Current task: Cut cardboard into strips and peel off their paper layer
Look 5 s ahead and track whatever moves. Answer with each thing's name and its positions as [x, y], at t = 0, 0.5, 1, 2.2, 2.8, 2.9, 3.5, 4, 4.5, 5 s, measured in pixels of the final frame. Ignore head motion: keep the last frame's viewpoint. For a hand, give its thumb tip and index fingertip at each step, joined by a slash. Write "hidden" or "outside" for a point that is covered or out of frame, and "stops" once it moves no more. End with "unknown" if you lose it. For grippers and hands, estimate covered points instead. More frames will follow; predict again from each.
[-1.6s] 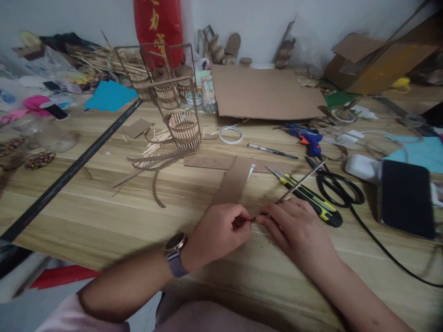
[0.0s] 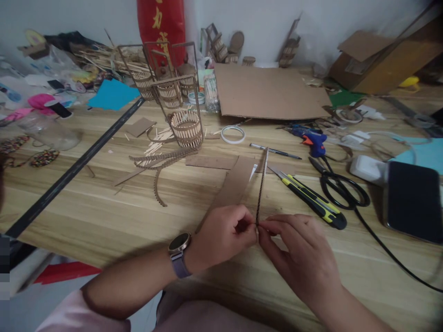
narrow corrugated cardboard strip: [262, 189] [249, 190] [246, 190] [256, 196] [255, 195] [255, 195] [262, 197] [260, 199] [261, 195] [262, 196]
left hand: [254, 228]/[248, 233] [250, 228]/[248, 234] [250, 228]/[249, 234] [253, 241]/[253, 246] [268, 245]/[254, 239] [268, 236]/[253, 238] [256, 238]/[244, 242] [261, 244]/[244, 246] [258, 230]/[247, 242] [254, 231]/[243, 244]
right hand: [262, 224]/[262, 232] [264, 224]/[259, 229] [260, 225]/[259, 229] [269, 230]/[273, 243] [269, 227]/[270, 238] [269, 228]/[268, 237] [273, 228]/[276, 241] [281, 227]/[280, 240] [259, 244]/[262, 230] [268, 225]/[269, 230]

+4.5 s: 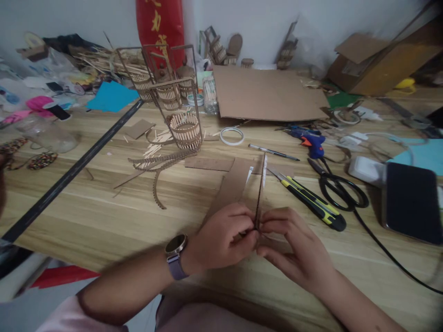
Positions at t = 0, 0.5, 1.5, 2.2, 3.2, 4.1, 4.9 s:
narrow corrugated cardboard strip: [260, 197] [261, 198] [260, 197] [268, 199] [255, 202] [256, 200] [256, 207]
left hand: [258, 232]/[247, 245] [254, 234]/[242, 247] [267, 235]/[251, 242] [258, 242]/[242, 250] [254, 238]/[243, 242] [257, 232]/[246, 238] [264, 240]/[247, 240]
right hand: [259, 247]/[262, 232] [268, 228]/[268, 233] [261, 240]/[265, 236] [279, 219]/[274, 232] [271, 234]/[266, 238] [265, 231]/[264, 234] [279, 218]/[273, 225]

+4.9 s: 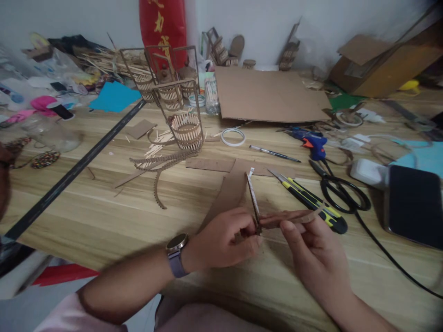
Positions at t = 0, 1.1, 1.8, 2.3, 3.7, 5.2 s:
left hand: [263, 241]/[247, 241] [255, 241]/[240, 243] [252, 230]/[242, 238] [257, 240]/[242, 246] [251, 227]/[242, 235] [247, 223]/[248, 234]
right hand: [279, 219]/[272, 226] [276, 223]/[270, 227] [260, 230]/[259, 231] [279, 218]/[271, 226] [271, 218]/[261, 221] [265, 230]/[257, 232]

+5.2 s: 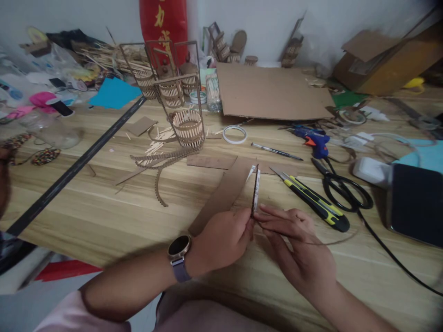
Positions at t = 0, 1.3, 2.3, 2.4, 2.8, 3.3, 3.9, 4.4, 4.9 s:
right hand: [268, 228]/[260, 230] [272, 226]/[256, 220] [270, 226]/[261, 219] [274, 225]/[263, 218] [261, 226]/[261, 226] [268, 227]/[259, 222] [263, 225]/[259, 226] [266, 227]/[261, 228] [261, 229]/[256, 231]

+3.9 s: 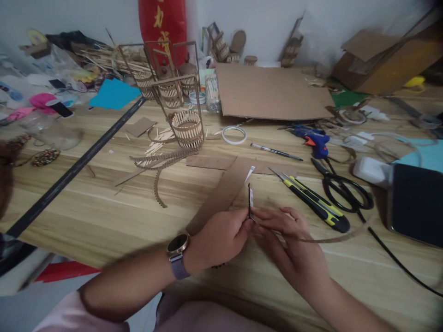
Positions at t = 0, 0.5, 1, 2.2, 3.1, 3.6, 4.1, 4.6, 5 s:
right hand: [262, 226]/[258, 227] [265, 228]/[260, 229] [260, 230]/[255, 232] [268, 227]/[256, 223] [268, 226]/[255, 218] [266, 230]/[255, 227] [275, 227]/[258, 216] [263, 227]/[256, 226] [266, 228]/[259, 225]

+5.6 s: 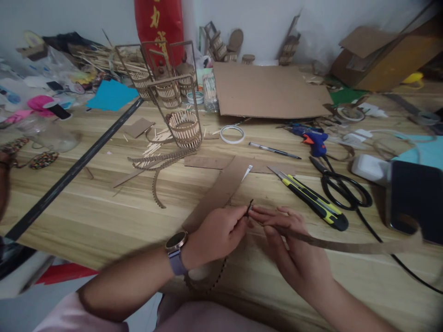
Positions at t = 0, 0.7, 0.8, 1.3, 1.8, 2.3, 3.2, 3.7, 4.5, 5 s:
right hand: [266, 227]/[256, 223] [262, 226]/[255, 223] [262, 228]/[254, 223] [265, 227]/[256, 221] [266, 229]/[254, 218] [272, 226]/[260, 221] [266, 229]/[261, 229] [268, 228]/[264, 231] [270, 224]/[268, 230] unknown

